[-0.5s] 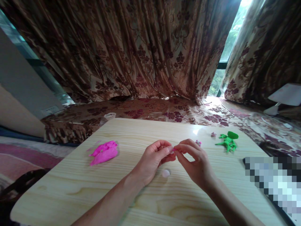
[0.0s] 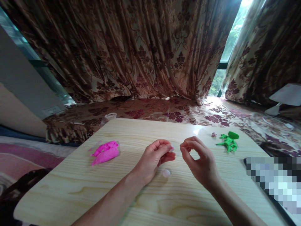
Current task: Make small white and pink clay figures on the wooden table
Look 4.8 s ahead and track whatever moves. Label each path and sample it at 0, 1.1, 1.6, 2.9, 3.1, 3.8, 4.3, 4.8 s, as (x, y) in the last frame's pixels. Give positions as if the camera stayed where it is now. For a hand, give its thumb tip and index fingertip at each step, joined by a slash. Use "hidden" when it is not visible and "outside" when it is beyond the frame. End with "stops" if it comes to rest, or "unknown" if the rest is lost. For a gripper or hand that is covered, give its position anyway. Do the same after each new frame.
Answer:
right hand: (184, 149)/(181, 151) (182, 149)/(177, 147) (183, 149)/(176, 145) (181, 153)/(177, 153) (181, 152)/(178, 152) (182, 149)/(177, 145) (181, 150)/(174, 144) (178, 152)/(177, 153)

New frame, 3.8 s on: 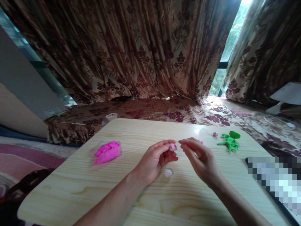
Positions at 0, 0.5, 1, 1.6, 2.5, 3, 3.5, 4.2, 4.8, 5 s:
white and pink clay figure: (173, 148) (172, 147) (171, 150) (172, 150) (175, 150) (175, 150) (174, 149) (170, 149) (172, 155) (172, 155)
left hand: (170, 146)/(175, 142) (170, 144)/(175, 142) (173, 144)/(177, 146) (171, 144)/(175, 146) (174, 148)/(177, 144) (174, 147)/(175, 143) (174, 150)/(175, 143) (172, 149)/(173, 146) (160, 153)/(163, 146) (116, 147)/(118, 141)
right hand: (184, 148)/(179, 144) (183, 150)/(175, 144) (180, 151)/(178, 153) (180, 151)/(177, 151) (183, 147)/(182, 151) (183, 149)/(182, 149) (181, 150)/(180, 150) (185, 147)/(180, 143) (184, 151)/(178, 149) (184, 152)/(178, 150)

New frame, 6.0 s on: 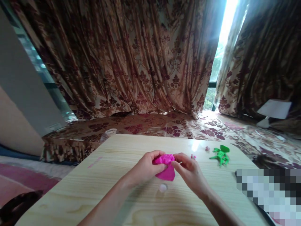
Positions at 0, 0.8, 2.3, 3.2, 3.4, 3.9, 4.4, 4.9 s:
large bagged lump of pink clay: (165, 167) (160, 169) (155, 163) (163, 169) (154, 165) (109, 164) (111, 162) (111, 162)
small piece of pink clay: hidden hidden hidden hidden (182, 155) (178, 160) (175, 156) (173, 158)
left hand: (166, 166)/(169, 160) (163, 161)/(167, 159) (157, 158)/(159, 154) (165, 166)/(169, 160) (157, 162)/(160, 157) (116, 158)/(117, 155) (172, 157)/(175, 159) (171, 156)/(175, 159)
right hand: (173, 162)/(169, 161) (173, 165)/(170, 155) (181, 155)/(180, 155) (175, 160)/(173, 159) (184, 153)/(182, 151) (179, 158)/(178, 156) (177, 157)/(177, 156) (176, 160)/(174, 155)

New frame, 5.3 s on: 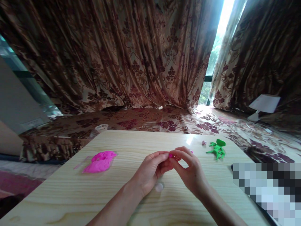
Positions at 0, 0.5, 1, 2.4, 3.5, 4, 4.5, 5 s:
small piece of pink clay: (171, 156) (171, 155) (170, 156) (171, 158) (169, 160) (169, 157) (167, 156) (164, 154)
left hand: (169, 155)/(171, 154) (169, 155)/(174, 157) (167, 153)/(173, 159) (170, 157)/(174, 161) (169, 156)/(171, 163) (169, 157)/(171, 159) (171, 158)/(172, 162) (163, 154)/(167, 152)
right hand: (173, 159)/(170, 156) (174, 159)/(170, 156) (175, 158)/(171, 156) (175, 160)/(171, 160) (175, 161)/(170, 159) (173, 161)/(170, 157) (177, 158)/(175, 159) (179, 153)/(177, 151)

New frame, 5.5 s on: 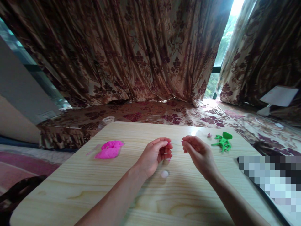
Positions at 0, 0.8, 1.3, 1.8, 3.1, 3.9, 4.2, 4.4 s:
white and pink clay figure: (168, 159) (168, 159) (168, 159) (168, 159) (171, 144) stops
small piece of pink clay: (169, 144) (169, 143) (169, 143) (161, 142) hidden hidden hidden hidden
left hand: (167, 143)/(170, 141) (168, 143)/(171, 141) (168, 143)/(171, 142) (162, 143)/(165, 140) (171, 144)/(173, 147) (170, 144)/(174, 144) stops

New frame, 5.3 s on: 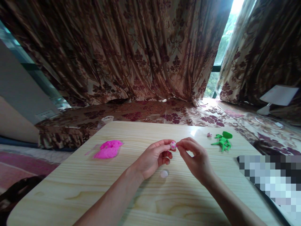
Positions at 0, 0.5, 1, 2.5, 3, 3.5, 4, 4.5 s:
white and pink clay figure: (173, 145) (173, 145) (171, 143) (171, 147) (169, 143) (164, 146) hidden hidden
small piece of pink clay: hidden hidden hidden (166, 151) (166, 150) (175, 147) stops
left hand: (172, 147)/(175, 143) (170, 145)/(175, 143) (169, 144)/(173, 142) (170, 144)/(173, 150) (169, 142)/(172, 143) (165, 145)/(166, 145) (170, 146)/(173, 147) (172, 145)/(175, 152)
right hand: (180, 148)/(177, 147) (179, 148)/(178, 149) (184, 145)/(179, 138) (178, 152)/(174, 148) (171, 155)/(166, 149) (177, 151)/(175, 149) stops

